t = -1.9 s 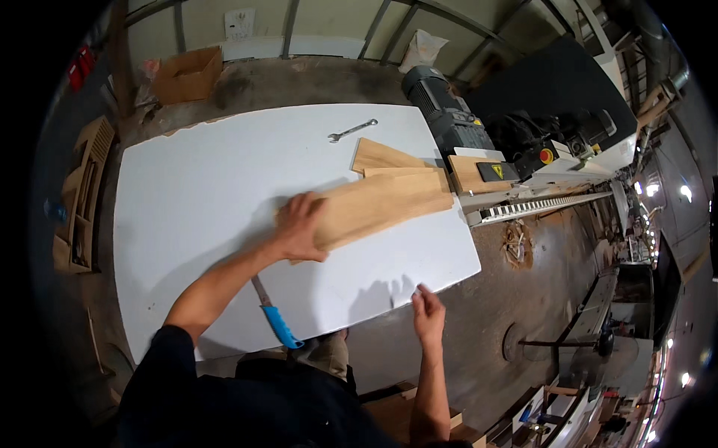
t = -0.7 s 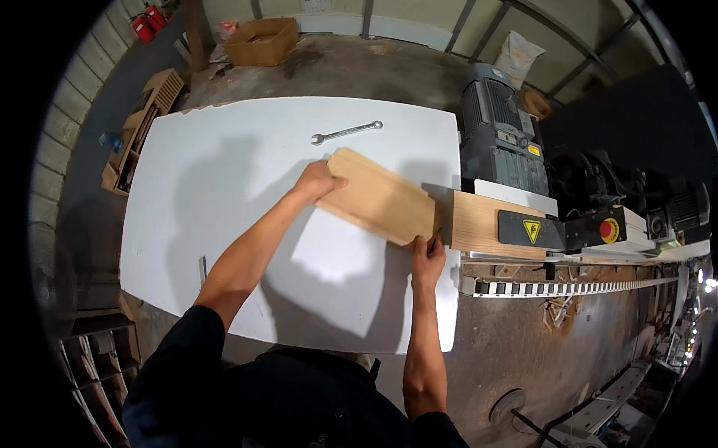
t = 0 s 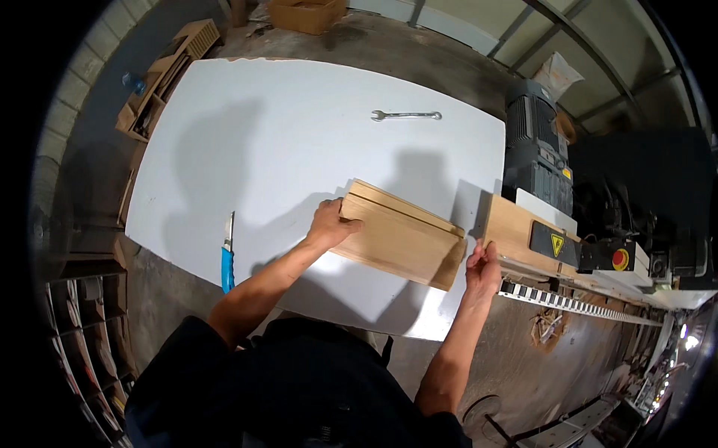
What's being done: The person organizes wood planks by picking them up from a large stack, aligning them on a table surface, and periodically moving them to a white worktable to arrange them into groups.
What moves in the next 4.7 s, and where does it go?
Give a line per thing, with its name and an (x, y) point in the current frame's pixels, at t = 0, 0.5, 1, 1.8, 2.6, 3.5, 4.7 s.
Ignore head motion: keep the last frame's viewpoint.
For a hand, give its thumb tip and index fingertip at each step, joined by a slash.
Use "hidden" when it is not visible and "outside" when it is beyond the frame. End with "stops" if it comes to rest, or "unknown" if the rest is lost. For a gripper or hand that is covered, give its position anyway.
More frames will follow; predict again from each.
stack of light wood planks: (401, 237) (406, 237) (393, 233) (395, 239) (390, 250) (387, 258) (184, 412)
left hand: (361, 226)/(352, 211) (353, 222)/(338, 207) (333, 231)/(339, 222) (336, 247)/(330, 219) (332, 253)/(317, 213) (334, 278)/(318, 240) (206, 434)/(210, 434)
right hand: (494, 244)/(486, 242) (371, 257)/(366, 258) (410, 283)/(405, 279) (434, 276)/(460, 260) (457, 283)/(463, 263) (454, 278)/(463, 269) (150, 385)/(153, 385)

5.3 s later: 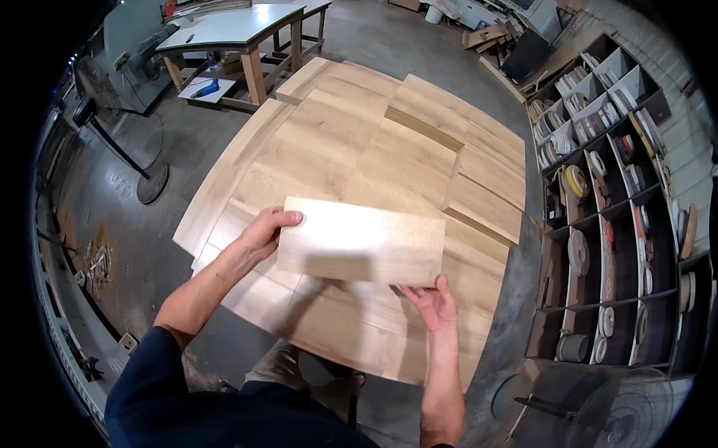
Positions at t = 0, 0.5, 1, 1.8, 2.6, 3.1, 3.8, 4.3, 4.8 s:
stack of light wood planks: (361, 242) (397, 156) (407, 144) (416, 141) (415, 142) (418, 140) (419, 140) stops
left hand: (301, 216)/(309, 217) (365, 126)/(362, 133) (379, 113)/(374, 120) (384, 109)/(377, 112) (376, 141)/(376, 128) (378, 94)/(382, 102) (376, 94)/(383, 103) (377, 95)/(382, 102) (351, 136)/(350, 132)
right hand: (439, 276)/(425, 261) (442, 189)/(431, 192) (445, 171)/(441, 173) (447, 173)/(443, 173) (452, 177)/(447, 174) (554, 207)/(551, 211) (547, 199)/(525, 195) (546, 201)/(526, 197) (543, 252)/(530, 248)

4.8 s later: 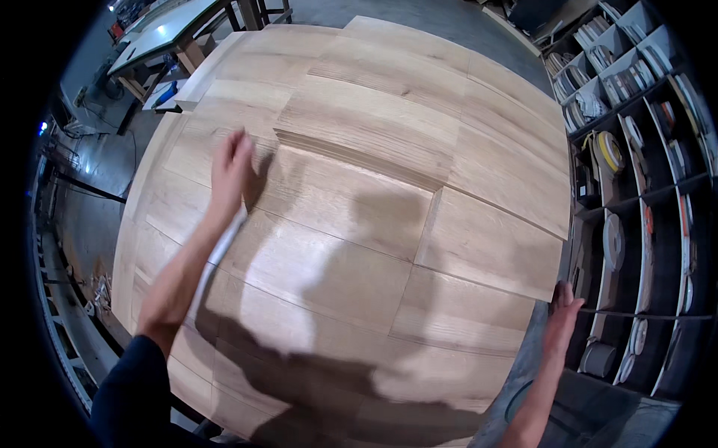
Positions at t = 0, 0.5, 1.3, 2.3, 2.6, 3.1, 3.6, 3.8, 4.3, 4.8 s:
left hand: (253, 143)/(258, 134) (420, 266)/(433, 226) (409, 320)/(389, 283) (382, 149)/(354, 146) (356, 39)/(334, 46) (340, 29)/(318, 57) (328, 43)/(301, 54) (325, 167)/(286, 186) (383, 348)/(345, 332) (412, 296)/(381, 274)
right hand: (584, 297)/(566, 279) (560, 286)/(544, 273) outside (595, 286)/(583, 284) (570, 167)/(555, 171) (551, 120)/(530, 135) (558, 110)/(546, 120) (518, 59)/(500, 66) (455, 39)/(432, 61) (451, 39)/(429, 61)

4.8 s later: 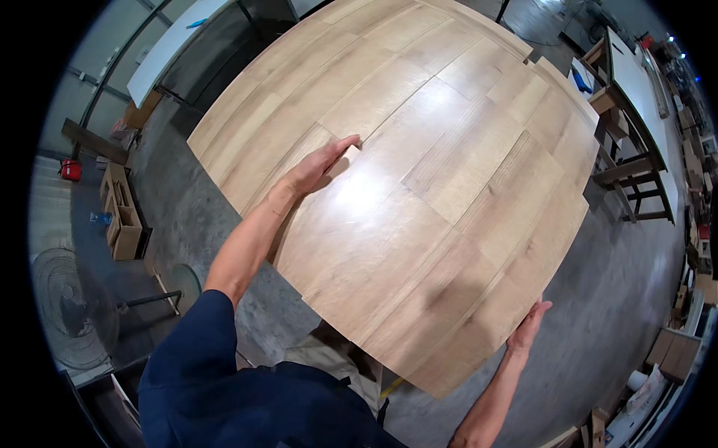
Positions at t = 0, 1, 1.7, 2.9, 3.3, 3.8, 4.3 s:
left hand: (336, 138)/(360, 142) (180, 237)/(184, 239) (181, 104)/(183, 106) outside outside (214, 15)/(210, 19) outside
right hand: (553, 304)/(535, 279) (230, 136)/(240, 127) (221, 68)/(227, 67) outside outside outside outside

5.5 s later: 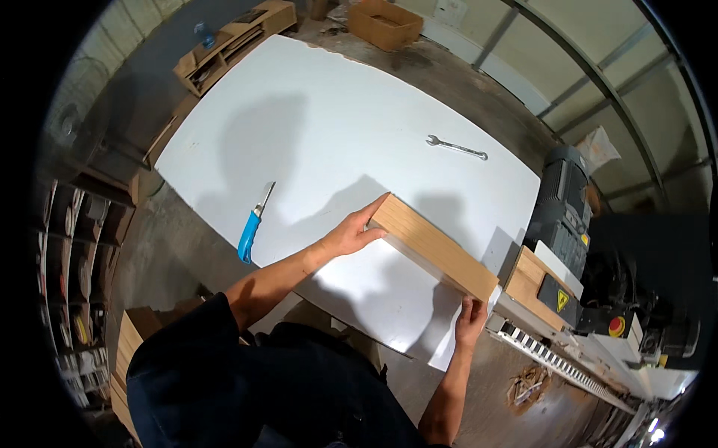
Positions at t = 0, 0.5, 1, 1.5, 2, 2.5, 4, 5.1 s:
stack of light wood planks: (435, 246) (426, 260) (271, 382) (216, 445) outside (172, 444) outside (163, 442)
left hand: (385, 234)/(388, 195) (371, 257)/(366, 219) (262, 390)/(239, 369) outside outside outside outside (199, 447)/outside
right hand: (468, 297)/(477, 286) (477, 287)/(477, 283) (343, 306)/(346, 302) (189, 385)/(188, 380) (161, 416)/(164, 414) (153, 415)/(153, 412) (149, 413)/(158, 415) (142, 393)/(147, 392)

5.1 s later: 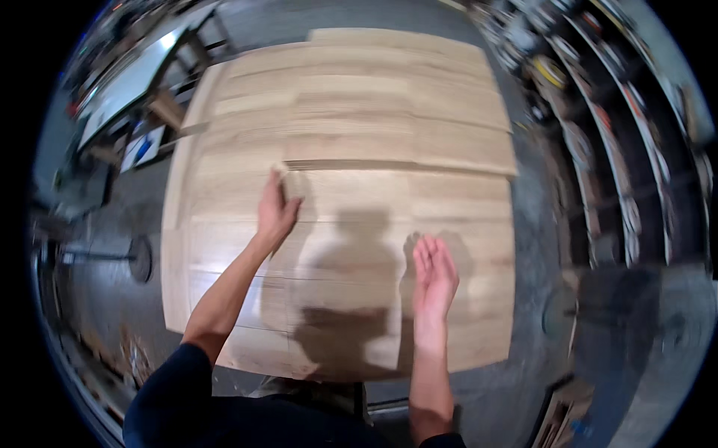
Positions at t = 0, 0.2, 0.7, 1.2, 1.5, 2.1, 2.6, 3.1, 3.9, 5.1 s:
single light wood plank: hidden hidden outside outside outside outside (491, 290) (465, 159) (460, 149) (459, 147)
left hand: (298, 202)/(275, 172) (324, 278)/(316, 246) (367, 424)/(379, 415) outside outside outside (425, 278)/(429, 280) (416, 173)/(424, 176) (412, 162)/(419, 170) (284, 144)/(286, 148)
right hand: (443, 254)/(436, 243) (463, 402)/(468, 394) outside outside outside outside (529, 338)/(535, 318) (515, 184)/(513, 173) (501, 161)/(502, 154) (510, 153)/(506, 151)

